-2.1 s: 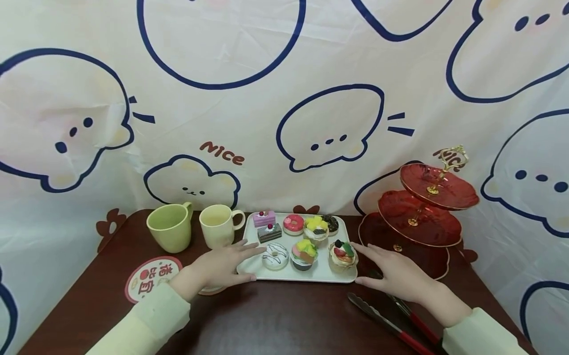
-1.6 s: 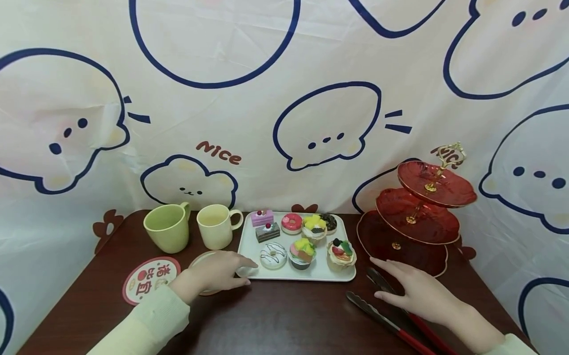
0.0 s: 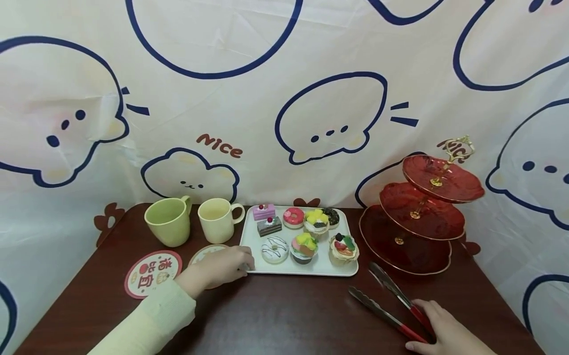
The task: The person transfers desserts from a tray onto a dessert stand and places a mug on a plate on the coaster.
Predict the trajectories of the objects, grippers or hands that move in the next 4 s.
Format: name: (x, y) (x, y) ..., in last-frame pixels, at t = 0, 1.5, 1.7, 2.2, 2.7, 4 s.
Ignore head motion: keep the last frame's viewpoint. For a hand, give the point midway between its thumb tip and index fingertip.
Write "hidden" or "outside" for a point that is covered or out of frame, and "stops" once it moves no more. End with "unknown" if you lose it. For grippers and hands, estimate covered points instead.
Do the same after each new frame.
red-handled metal tongs: (397, 311) (393, 292) (392, 282) (384, 273) (378, 270) (372, 269)
right hand: (403, 321) (402, 307) (402, 297) (392, 286) (384, 281) (379, 276)

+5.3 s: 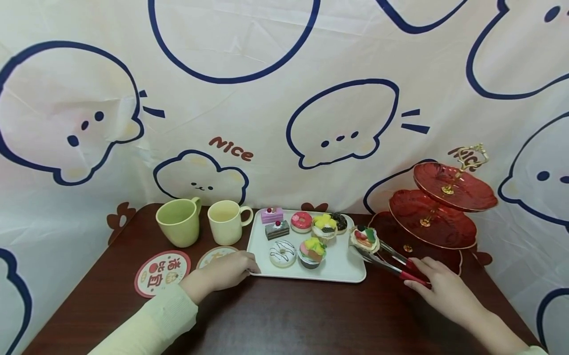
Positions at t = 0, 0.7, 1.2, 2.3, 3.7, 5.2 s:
red-handled metal tongs: (394, 262) (407, 259) (415, 260) (416, 260) (424, 267) (397, 276)
cream cupcake with red fruit and green leaf: (364, 240) (379, 234) (389, 234) stops
right hand: (403, 273) (415, 268) (425, 268) (425, 269) (438, 280) (408, 288)

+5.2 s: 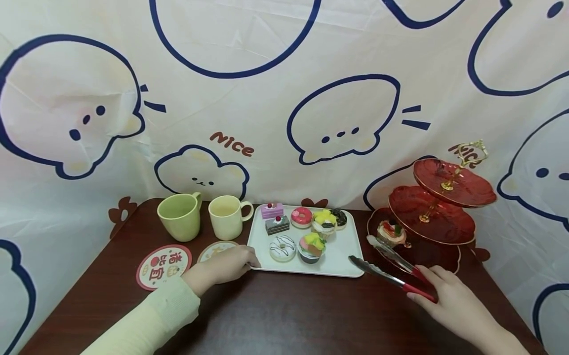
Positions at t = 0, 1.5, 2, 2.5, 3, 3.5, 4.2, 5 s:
red-handled metal tongs: (396, 271) (339, 266) (337, 265) (338, 263) (346, 258) (361, 252) (390, 255) (418, 263)
cupcake with pink, green and yellow topping: (311, 248) (311, 248) (311, 246) (313, 244) (320, 236) (335, 230) (364, 233) (392, 237)
right hand: (407, 283) (348, 272) (345, 269) (346, 268) (354, 265) (369, 259) (400, 265) (427, 273)

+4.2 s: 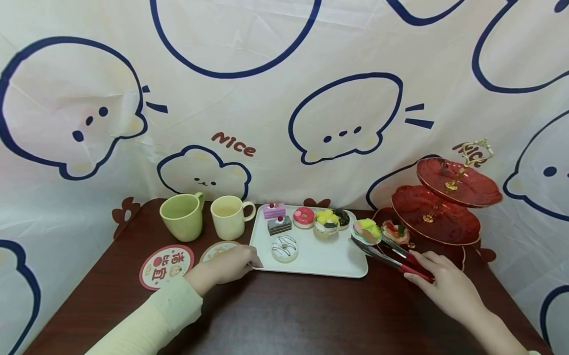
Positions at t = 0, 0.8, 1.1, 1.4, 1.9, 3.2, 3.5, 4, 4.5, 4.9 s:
red-handled metal tongs: (393, 255) (421, 263) (431, 270) (441, 274) (450, 274) (462, 266) (460, 263) (458, 261) (461, 262) (464, 265)
cupcake with pink, green and yellow topping: (366, 233) (395, 238) (404, 241) (413, 245) (423, 246) (438, 248) stops
right hand: (403, 265) (431, 274) (441, 279) (450, 284) (463, 287) (473, 277) (471, 273) (470, 273) (472, 275) (477, 279)

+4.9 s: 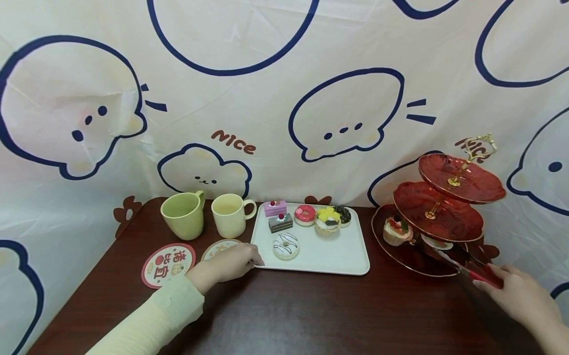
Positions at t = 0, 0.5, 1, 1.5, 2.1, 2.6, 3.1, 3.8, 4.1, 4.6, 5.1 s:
red-handled metal tongs: (467, 262) (474, 267) (468, 261) (458, 255) (467, 263) (468, 262) (468, 262) (457, 274) (441, 271) (398, 264) (371, 251)
right hand: (480, 276) (484, 278) (481, 274) (471, 266) (483, 276) unknown

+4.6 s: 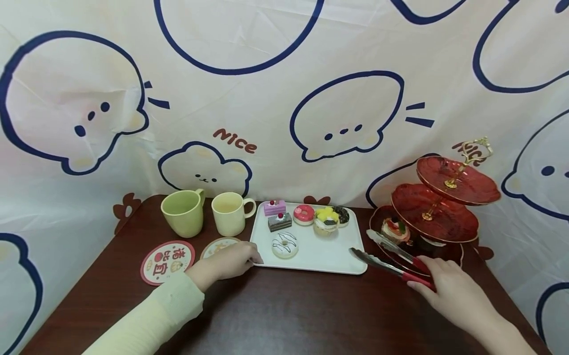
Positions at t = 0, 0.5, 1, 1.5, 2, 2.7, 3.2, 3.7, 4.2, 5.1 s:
red-handled metal tongs: (396, 263) (369, 250) (356, 245) (348, 242) (346, 241) (353, 244) (367, 249) (396, 263) (421, 277) (444, 283)
cream cupcake with yellow fruit topping: (326, 221) (326, 221) (326, 221) (326, 221) (325, 218) (328, 221) (337, 221) (361, 229) (387, 239) (401, 244)
right hand: (407, 272) (378, 261) (367, 257) (357, 252) (356, 252) (362, 255) (375, 260) (403, 273) (430, 291) (461, 305)

